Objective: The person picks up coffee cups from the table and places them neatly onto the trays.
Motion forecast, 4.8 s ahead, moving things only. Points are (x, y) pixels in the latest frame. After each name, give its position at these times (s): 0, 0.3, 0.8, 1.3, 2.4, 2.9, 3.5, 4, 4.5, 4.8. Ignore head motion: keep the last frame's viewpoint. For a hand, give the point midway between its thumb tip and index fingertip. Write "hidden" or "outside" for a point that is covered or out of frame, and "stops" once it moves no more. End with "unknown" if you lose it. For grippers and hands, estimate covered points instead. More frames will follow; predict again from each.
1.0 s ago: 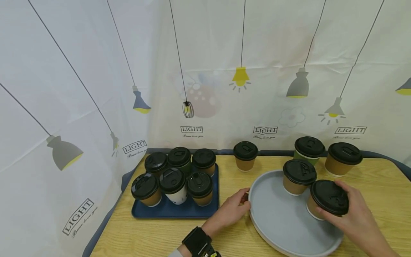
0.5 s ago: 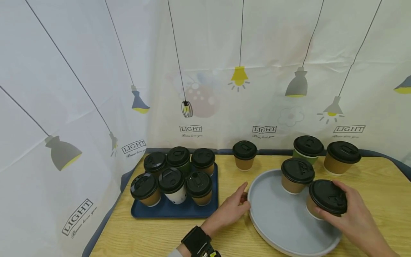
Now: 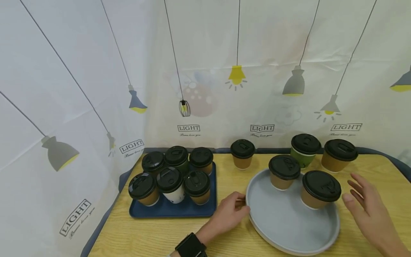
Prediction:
brown coffee cup with black lid: (284, 171) (281, 172) (276, 173) (269, 177) stops
brown coffee cup with black lid: (319, 190) (317, 187) (312, 183) (303, 178) stops
brown coffee cup with black lid: (338, 156) (338, 156) (338, 156) (338, 156) (340, 156) (351, 160) (355, 169) (349, 182) (344, 192) (340, 197)
left hand: (248, 196) (245, 182) (249, 185) (248, 192) stops
right hand: (340, 178) (358, 168) (358, 159) (344, 150) (337, 147) (348, 151) (352, 160) (346, 174) (341, 183) (336, 187)

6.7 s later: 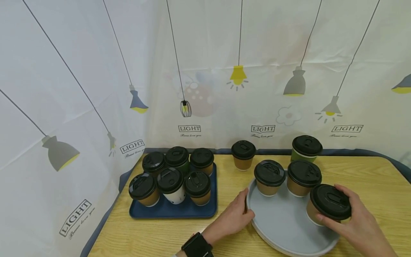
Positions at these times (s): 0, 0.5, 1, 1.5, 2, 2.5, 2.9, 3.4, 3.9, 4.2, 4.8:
brown coffee cup with black lid: (269, 178) (266, 180) (262, 188) (262, 198) (266, 208) (280, 223) (287, 226) (294, 228) stops
brown coffee cup with black lid: (303, 178) (298, 176) (287, 173) (276, 173) (268, 178) (261, 189) (261, 193) (262, 198) stops
brown coffee cup with black lid: (328, 205) (326, 199) (319, 189) (309, 180) (299, 175) (283, 172) (278, 172) (274, 173) stops
left hand: (249, 194) (249, 199) (244, 183) (244, 195) (246, 184) (244, 188) (245, 188) (248, 191) stops
right hand: (323, 193) (344, 184) (357, 174) (361, 172) (359, 173) (354, 173) (353, 173) (335, 161) (310, 143) (303, 142) (301, 144)

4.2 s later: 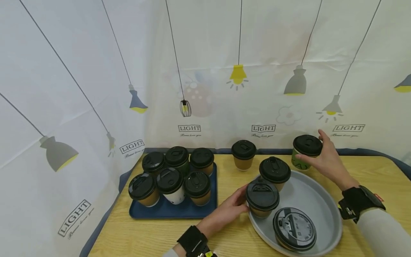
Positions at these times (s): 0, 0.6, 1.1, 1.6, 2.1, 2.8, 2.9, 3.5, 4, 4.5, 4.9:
brown coffee cup with black lid: (294, 229) (294, 229) (294, 229) (294, 229) (294, 229) (294, 229) (294, 229) (294, 229) (294, 229) (295, 230) (305, 231)
green coffee cup with black lid: (306, 151) (305, 151) (314, 149) (320, 167) (312, 179) (309, 180) (309, 180) (309, 181) (309, 181) (308, 180) (303, 176)
right hand: (304, 141) (302, 144) (310, 143) (317, 159) (307, 172) (305, 172) (304, 172) (321, 172) (332, 200) (331, 205) (326, 196)

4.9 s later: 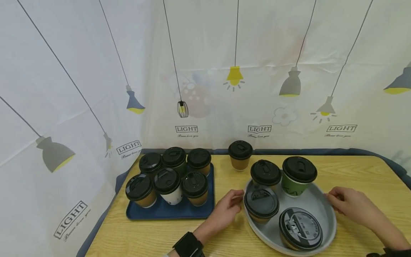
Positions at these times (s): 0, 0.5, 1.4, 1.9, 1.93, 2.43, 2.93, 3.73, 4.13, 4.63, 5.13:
brown coffee cup with black lid: (301, 229) (303, 230) (325, 215) (324, 203) (323, 201) (313, 186) (303, 179) (295, 176) stops
brown coffee cup with black lid: (261, 204) (262, 207) (290, 228) (307, 230) (310, 229) (323, 221) (326, 211) (324, 203) stops
brown coffee cup with black lid: (265, 176) (263, 177) (260, 200) (267, 212) (269, 215) (287, 226) (302, 230) (311, 229) stops
green coffee cup with black lid: (298, 176) (296, 175) (272, 174) (265, 179) (263, 181) (261, 194) (265, 203) (270, 209) stops
left hand: (242, 193) (245, 182) (242, 181) (243, 191) (243, 192) (245, 182) (245, 191) (245, 183) (235, 162) (237, 151) (241, 152)
right hand: (321, 194) (329, 190) (333, 190) (334, 190) (334, 191) (331, 199) (332, 205) (328, 212) stops

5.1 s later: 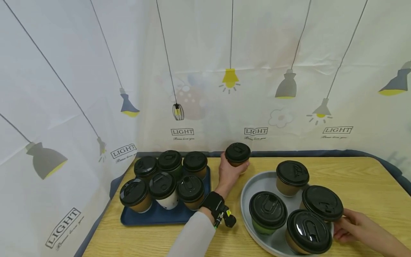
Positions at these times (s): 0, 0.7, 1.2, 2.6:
brown coffee cup with black lid: (237, 157) (248, 158) (256, 165) hidden
left hand: (237, 154) (249, 155) (255, 162) unknown

